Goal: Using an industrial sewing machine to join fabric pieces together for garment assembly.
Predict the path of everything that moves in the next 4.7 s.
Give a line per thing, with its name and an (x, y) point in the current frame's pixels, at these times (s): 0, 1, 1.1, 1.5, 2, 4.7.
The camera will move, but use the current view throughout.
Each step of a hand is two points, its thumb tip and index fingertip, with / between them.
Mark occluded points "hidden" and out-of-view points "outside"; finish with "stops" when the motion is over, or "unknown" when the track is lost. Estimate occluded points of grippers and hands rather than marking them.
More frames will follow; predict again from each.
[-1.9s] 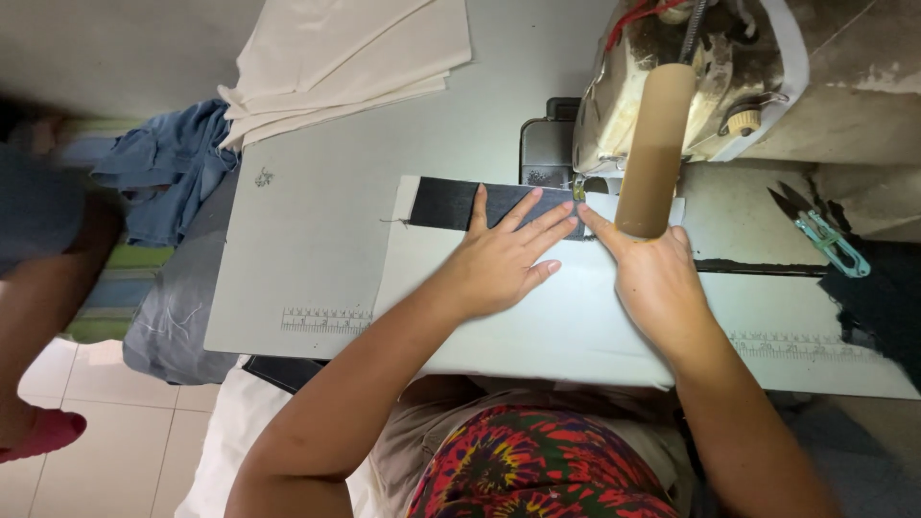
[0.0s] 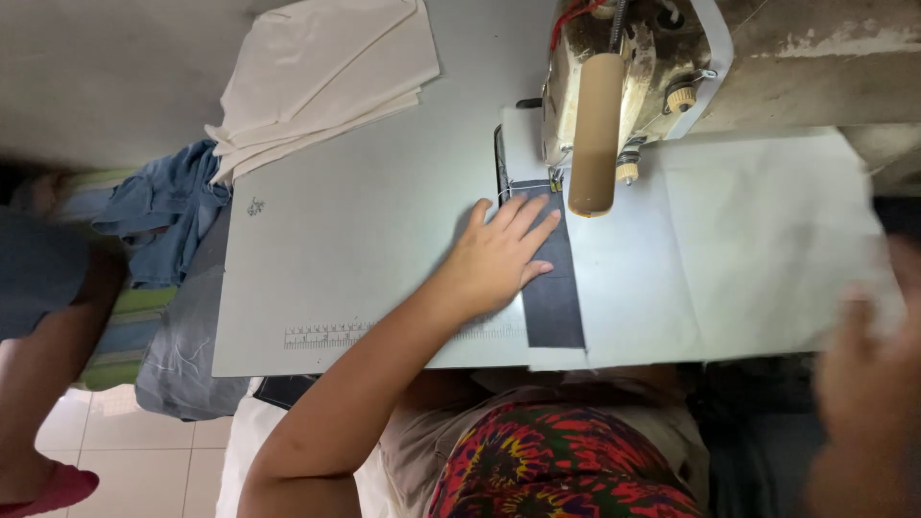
white fabric panel: (705, 248) (676, 232) (674, 226) (671, 213) (673, 205) (466, 115)
dark denim strip: (548, 266) (535, 225) (533, 214) (530, 173) (532, 140) (479, 190)
left hand: (546, 261)/(554, 215) (545, 293)/(562, 262) (534, 289)/(556, 271) (518, 250)/(547, 247) (512, 208)/(551, 208) (326, 134)/(340, 102)
right hand: (793, 293)/(796, 292) (607, 312)/(571, 301) (608, 298)/(570, 289) (617, 251)/(568, 246) (770, 256)/(738, 226) (726, 279)/(727, 257)

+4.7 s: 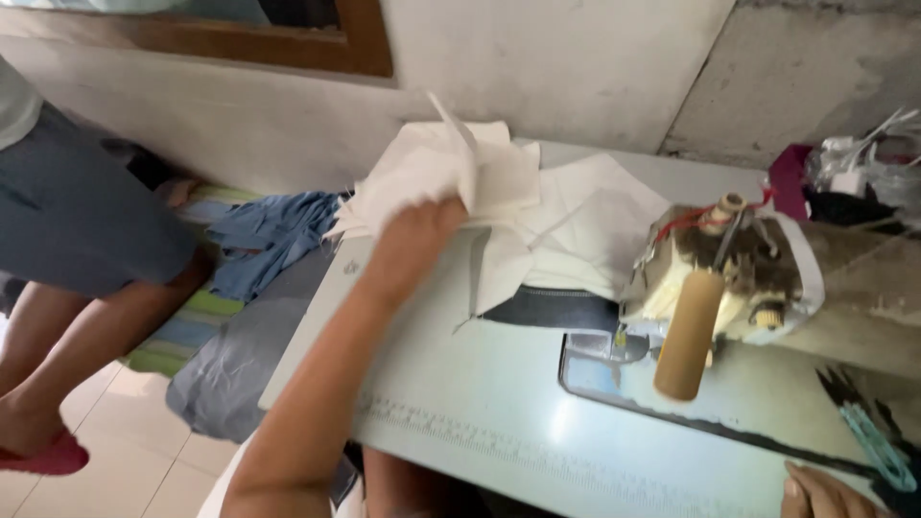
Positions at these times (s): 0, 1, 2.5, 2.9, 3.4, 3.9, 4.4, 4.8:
white fabric panel: (439, 165) (528, 488) (512, 458) (530, 435) (543, 433) (544, 443) (538, 417) (548, 445)
dark denim strip: hidden hidden hidden hidden outside outside (637, 455) (580, 376)
left hand: (439, 233)/(460, 213) (453, 416)/(451, 411) outside/(622, 492) (561, 474)/(582, 428) (621, 448)/(626, 419) (623, 425)/(625, 425) (610, 513)/(636, 493) (551, 367)/(538, 360)
right hand: (782, 488)/(786, 464) outside/(613, 496) (674, 421)/(682, 410) (671, 507)/(670, 489) outside outside (690, 437)/(711, 443) (650, 410)/(648, 408)

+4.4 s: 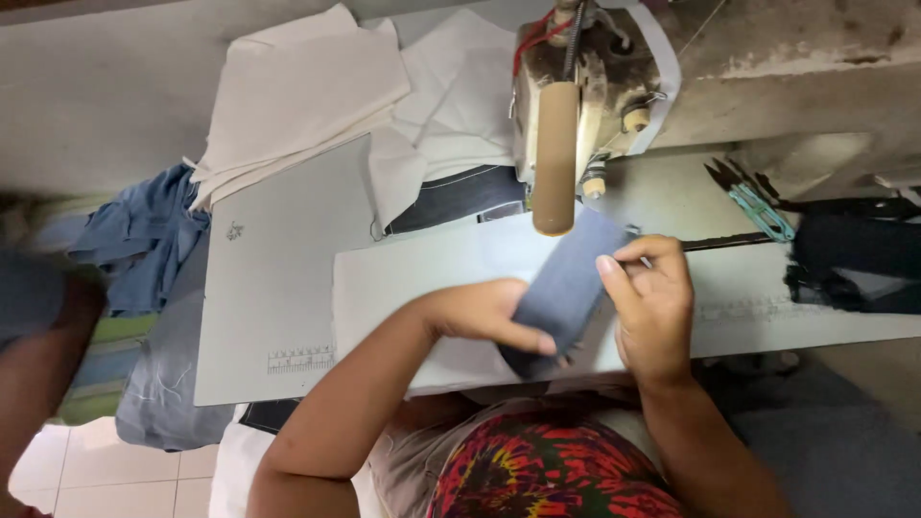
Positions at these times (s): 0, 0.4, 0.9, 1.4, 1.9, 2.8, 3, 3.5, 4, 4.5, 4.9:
white fabric panel: (468, 295) (488, 317) (486, 314) (480, 317) (437, 313) (436, 300) (438, 301) (565, 331) (644, 270) (640, 265) (654, 263)
dark denim strip: (564, 292) (502, 244) (500, 239) (478, 250) (452, 231) (452, 195) (450, 192) (467, 232) (518, 281) stops
left hand: (551, 349)/(573, 324) (473, 246)/(461, 245) (465, 234)/(452, 243) (543, 286)/(553, 238) (514, 279)/(527, 233) (512, 236)/(524, 197) (512, 234)/(523, 194) (518, 251)/(514, 206) (525, 274)/(529, 226) (533, 291)/(533, 232) (532, 296)/(536, 239)
right hand: (605, 258)/(623, 255) (571, 250)/(569, 250) (564, 240)/(566, 249) (580, 266)/(552, 245) (574, 260)/(535, 235) (539, 405)/(543, 378) (520, 429)/(514, 397) (719, 347)/(723, 342) (599, 316)/(584, 293) (522, 359)/(530, 327) (559, 354)/(536, 336)

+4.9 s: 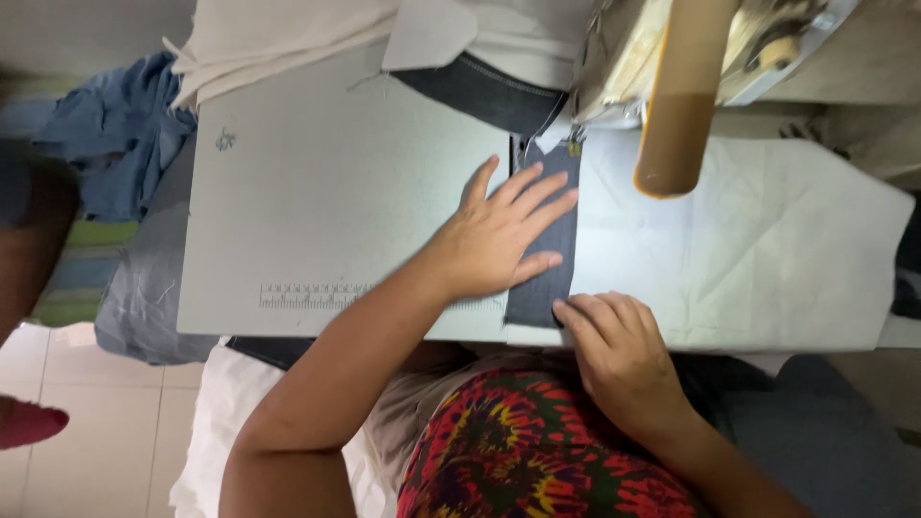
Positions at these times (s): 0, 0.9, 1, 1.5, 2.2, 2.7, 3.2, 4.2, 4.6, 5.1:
white fabric panel: (719, 245) (718, 244) (717, 244) (720, 232) (709, 205) (698, 200) (464, 50) (467, 37) (447, 66) (446, 241)
dark denim strip: (545, 235) (547, 167) (547, 163) (545, 141) (551, 95) (544, 92) (508, 166) (517, 129) (527, 160) (253, 258)
turquoise thread snips: (824, 182) (824, 182) (824, 182) (824, 182) (824, 182) (824, 182) (824, 182) (692, 210) (579, 150) (535, 275)
left hand: (559, 260)/(574, 197) (554, 229)/(569, 189) (553, 225)/(570, 190) (518, 202)/(556, 202) (561, 106)/(575, 80) (558, 93)/(575, 61) (521, 205)/(558, 182) (545, 153)/(524, 96) (539, 166)/(494, 174) (376, 248)/(375, 220)
right hand: (581, 327)/(559, 305) (574, 251)/(574, 240) (569, 247)/(571, 236) (617, 238)/(581, 206) (654, 260)/(619, 232) (875, 261)/(873, 220) (841, 243)/(850, 217) (689, 225)/(702, 214) (565, 176)/(586, 176) (496, 289)/(501, 291)

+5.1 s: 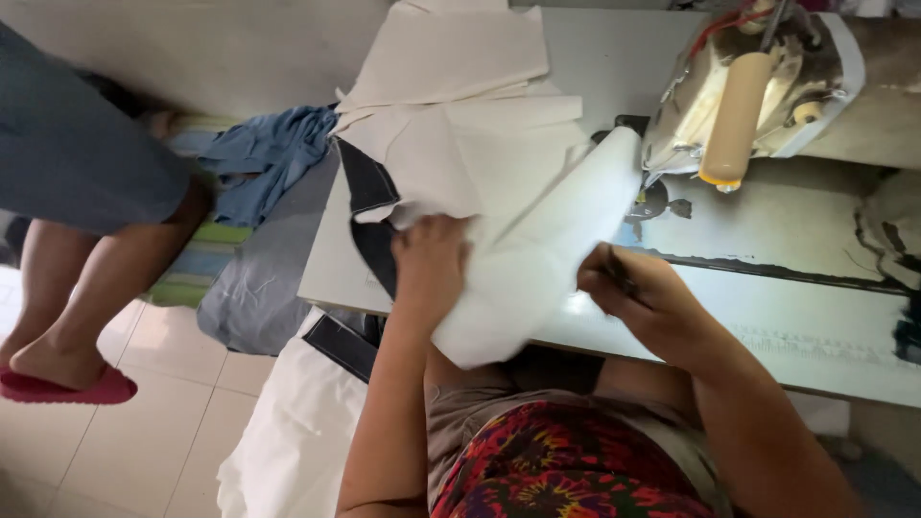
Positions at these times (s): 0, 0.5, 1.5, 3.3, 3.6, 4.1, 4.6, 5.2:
white fabric panel: (446, 158) (487, 149) (540, 190) hidden hidden hidden hidden hidden
dark denim strip: (367, 176) (455, 208) (502, 262) hidden hidden hidden hidden hidden
white fabric panel: (525, 259) (557, 349) hidden hidden hidden hidden hidden hidden
dark denim strip: (374, 248) (438, 291) (478, 317) hidden hidden hidden hidden hidden
turquoise thread snips: (612, 268) (537, 159) (585, 299) hidden (848, 260) stops
white fabric panel: hidden hidden hidden (456, 67) (456, 58) (483, 182) (593, 329) (593, 308)
left hand: (467, 257)/(471, 235) (521, 305)/(519, 306) (562, 315)/(557, 283) (393, 144)/(400, 128) (433, 51)/(435, 41) (467, 135)/(472, 146) (581, 283)/(599, 249) (621, 294)/(633, 289)
right hand: (576, 282)/(578, 285) (527, 164)/(528, 153) (587, 305)/(598, 297) (779, 274)/(789, 247) (776, 295)/(777, 297) (760, 300)/(754, 301) (672, 353)/(654, 336) outside

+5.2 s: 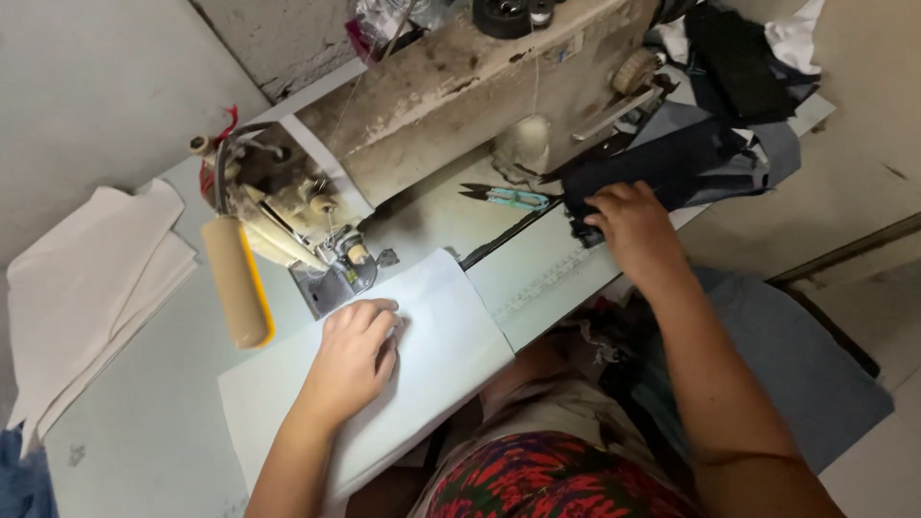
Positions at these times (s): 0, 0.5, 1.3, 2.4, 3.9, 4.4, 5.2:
white fabric panel: (374, 381) (335, 403) (335, 403) (348, 407) (362, 381) (366, 371) (435, 323)
dark denim strip: (633, 194) (424, 340) (349, 388) (323, 369) (292, 332) (283, 310) (304, 318)
left hand: (391, 346)/(397, 333) (320, 325)/(394, 308) (297, 431)/(268, 387) (261, 432)/(261, 409) (363, 341)/(360, 297) (353, 314)/(348, 278) (353, 307)/(340, 277)
right hand: (587, 214)/(588, 203) (475, 396)/(453, 396) (415, 346)/(403, 344) (379, 335)/(363, 330) (381, 285)/(357, 270) (472, 458)/(477, 462) (571, 271)/(597, 275)

